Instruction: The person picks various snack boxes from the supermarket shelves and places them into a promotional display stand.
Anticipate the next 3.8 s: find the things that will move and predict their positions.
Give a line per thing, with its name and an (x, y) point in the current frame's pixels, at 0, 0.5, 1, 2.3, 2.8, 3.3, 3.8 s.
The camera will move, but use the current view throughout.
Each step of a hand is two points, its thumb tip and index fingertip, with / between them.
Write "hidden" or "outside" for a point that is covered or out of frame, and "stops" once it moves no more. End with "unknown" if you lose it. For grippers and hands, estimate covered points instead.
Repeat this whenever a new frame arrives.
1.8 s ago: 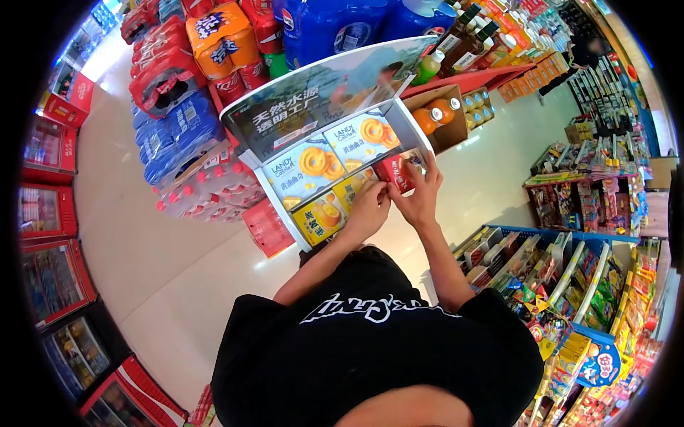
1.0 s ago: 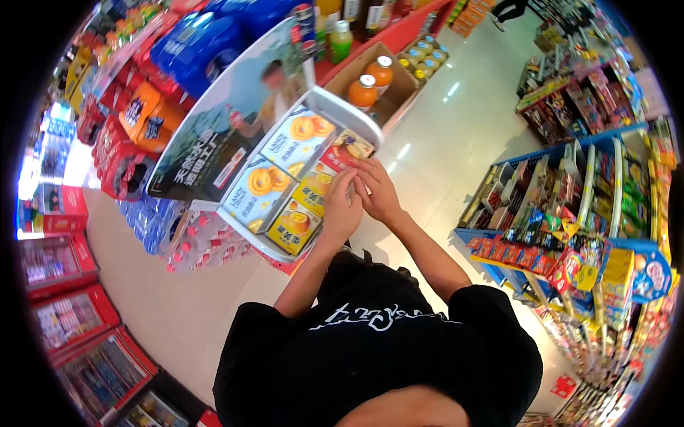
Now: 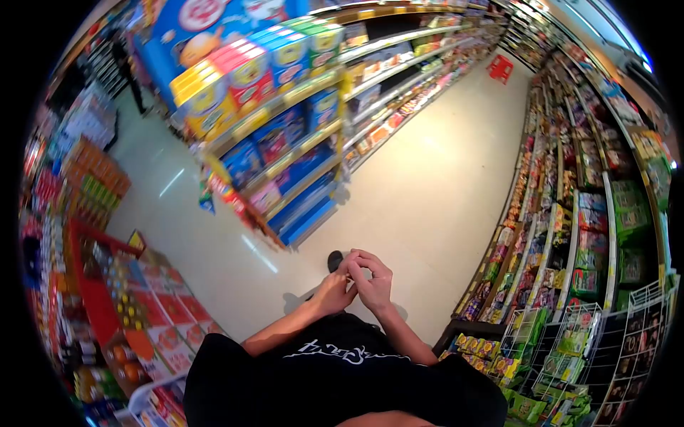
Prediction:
red Choco Pie box: hidden hidden hidden hidden hidden (434, 17) (446, 40)
left hand: (358, 284)/(354, 253) (427, 176)/(427, 157) (471, 145)/(470, 145) (441, 24)/(439, 21) (424, 22)/(421, 21) (434, 23)/(430, 17) (450, 49)/(445, 43)
right hand: (352, 264)/(351, 260) (430, 141)/(431, 144) (463, 125)/(462, 129) (444, 33)/(443, 31) (435, 17)/(433, 14) (440, 20)/(437, 14) (453, 40)/(450, 36)

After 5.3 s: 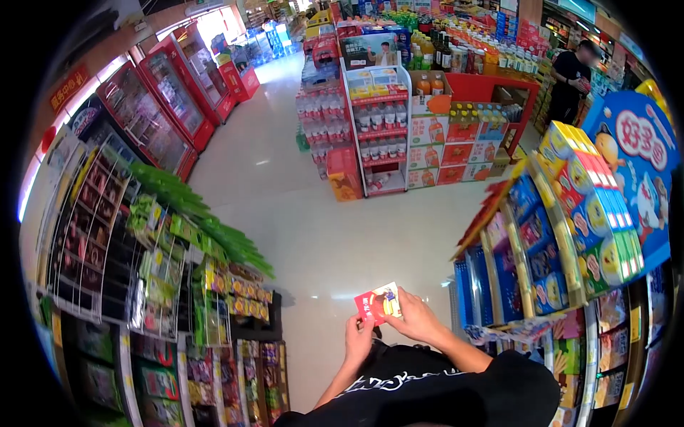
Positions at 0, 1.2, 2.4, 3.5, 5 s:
red Choco Pie box: (378, 304) (361, 74) (350, 53) (356, 71) hidden
left hand: (370, 317)/(365, 316) (358, 113)/(352, 112) (356, 86)/(355, 74) (369, 184)/(386, 186) outside
right hand: (388, 316)/(397, 287) (368, 102)/(376, 92) (359, 81)/(369, 80) (370, 182)/(383, 189) outside

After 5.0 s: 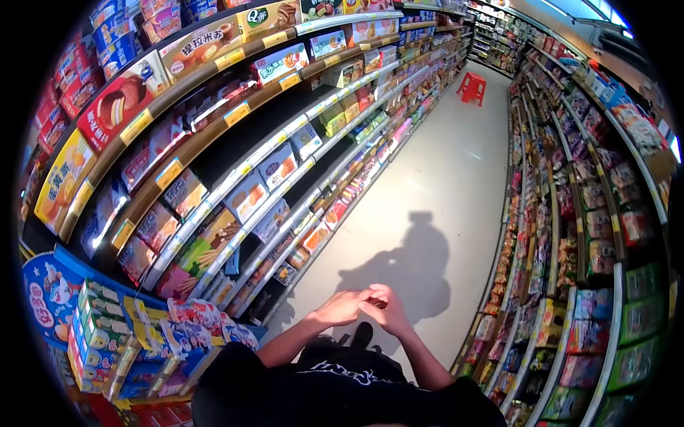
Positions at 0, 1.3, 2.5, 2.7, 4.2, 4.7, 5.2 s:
red Choco Pie box: hidden hidden (316, 96) (311, 117) outside outside outside
left hand: (361, 305)/(376, 290) (335, 99)/(332, 92) (322, 98)/(318, 90) (326, 119)/(324, 110) outside outside outside
right hand: (361, 306)/(371, 287) (335, 101)/(337, 93) (323, 91)/(318, 83) (325, 112)/(317, 100) outside outside outside

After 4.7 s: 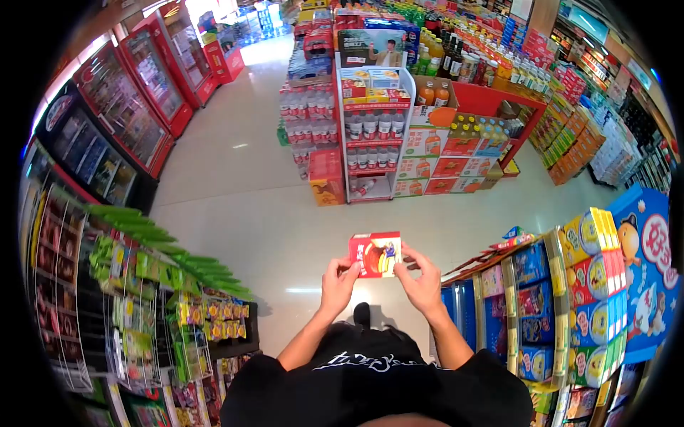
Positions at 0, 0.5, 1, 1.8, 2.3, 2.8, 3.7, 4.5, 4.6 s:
red Choco Pie box: (376, 255) (383, 171) (390, 100) (377, 89) (378, 88) (378, 88) hidden hidden hidden
left hand: (357, 266)/(352, 265) (379, 180)/(370, 176) (386, 102)/(376, 96) (366, 86)/(368, 80) (366, 87)/(369, 79) (383, 147)/(396, 143) (374, 334)/(391, 340) outside outside
right hand: (397, 266)/(402, 251) (393, 170)/(402, 155) (396, 95)/(402, 89) (383, 89)/(386, 81) (378, 88)/(390, 84) (384, 160)/(401, 169) (372, 357)/(380, 379) outside outside

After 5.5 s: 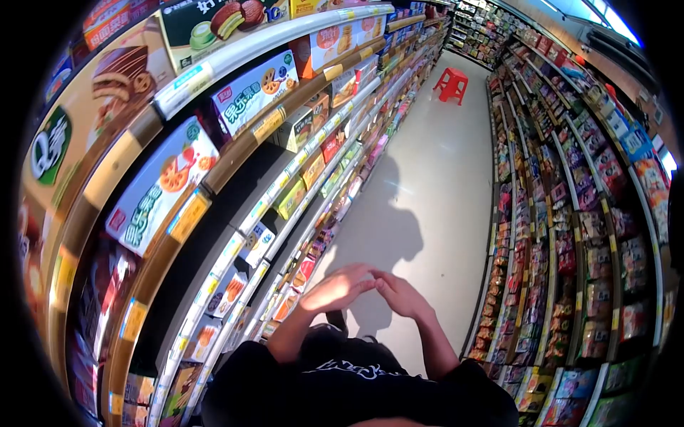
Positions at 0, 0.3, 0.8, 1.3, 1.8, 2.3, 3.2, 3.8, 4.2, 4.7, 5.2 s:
dark green and cream matcha pie box: (297, 128) (297, 128) (297, 128) (291, 139) (251, 313) outside outside hidden hidden hidden hidden
left hand: (377, 287)/(378, 271) (353, 217)/(346, 190) (310, 132)/(293, 117) (306, 150)/(290, 140) (280, 320)/(249, 342) outside outside unknown
right hand: (374, 281)/(373, 273) (354, 222)/(356, 211) (323, 142)/(323, 115) (311, 141)/(307, 121) (283, 322)/(270, 313) outside unknown

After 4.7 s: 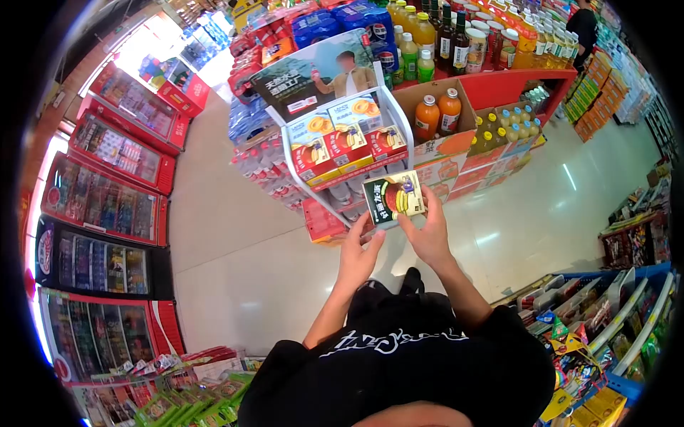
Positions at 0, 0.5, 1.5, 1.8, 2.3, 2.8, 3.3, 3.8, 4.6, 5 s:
dark green and cream matcha pie box: (393, 197) (391, 136) (382, 128) (382, 128) (382, 128) hidden hidden hidden hidden hidden
left hand: (382, 234)/(370, 213) (377, 162)/(371, 147) (380, 163)/(383, 151) (400, 203)/(409, 194) (401, 386)/(418, 380) outside outside outside unknown
right hand: (401, 217)/(421, 186) (395, 148)/(411, 130) (386, 137)/(400, 127) (408, 182)/(419, 175) (423, 383)/(432, 377) outside outside outside unknown

